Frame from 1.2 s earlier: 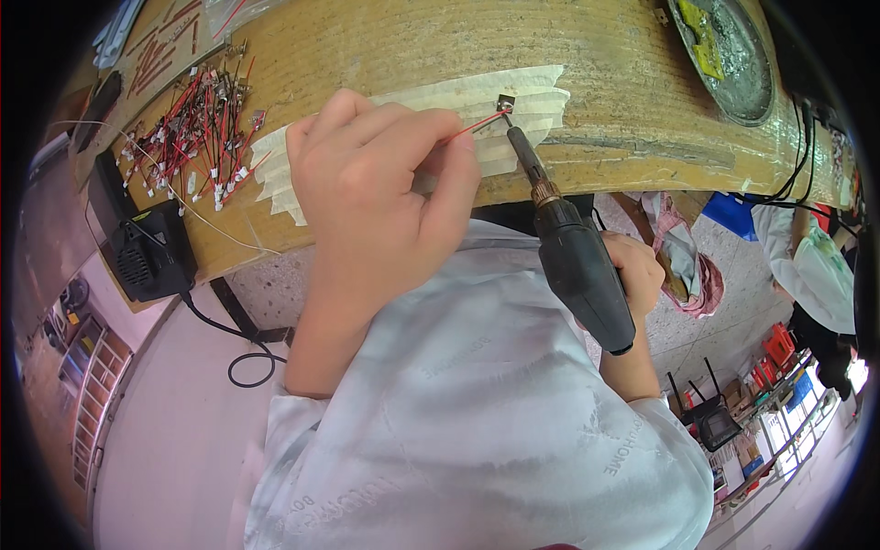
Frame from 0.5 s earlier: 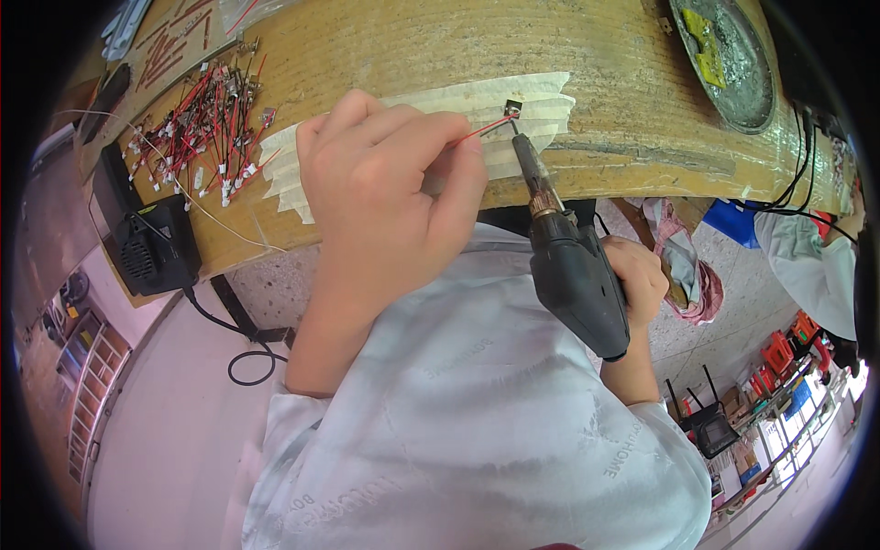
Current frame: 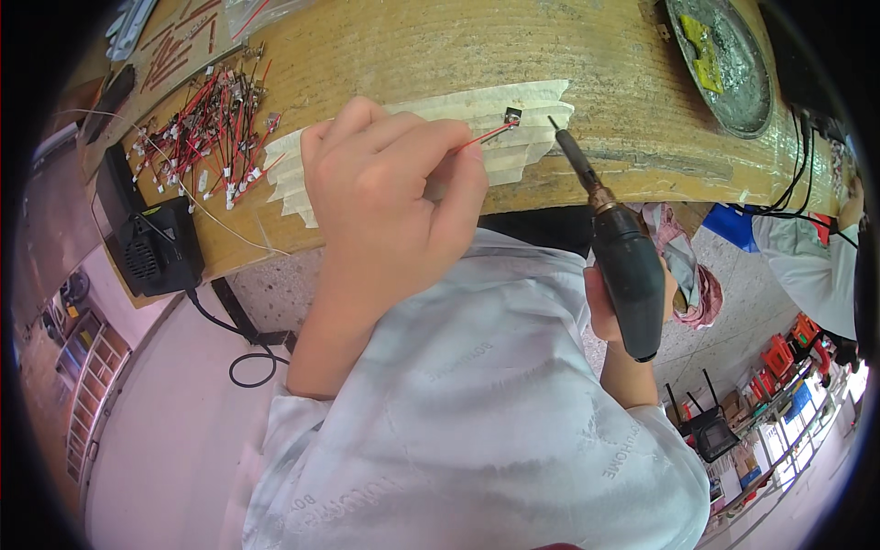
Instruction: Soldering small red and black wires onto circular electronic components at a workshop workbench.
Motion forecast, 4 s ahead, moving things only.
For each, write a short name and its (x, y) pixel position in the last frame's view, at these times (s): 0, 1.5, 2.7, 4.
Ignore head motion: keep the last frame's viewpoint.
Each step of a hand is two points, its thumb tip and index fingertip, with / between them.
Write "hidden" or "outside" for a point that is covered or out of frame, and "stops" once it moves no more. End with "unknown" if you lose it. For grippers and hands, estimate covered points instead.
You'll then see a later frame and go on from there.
black soldering gun: (627, 268) (764, 91) (710, 35) (714, 49)
left hand: (463, 151)/(464, 152) (451, 22)/(456, 2) outside outside
right hand: (592, 269)/(602, 253) (671, 142)/(693, 73) (654, 106)/(664, 74) (677, 133)/(668, 82)

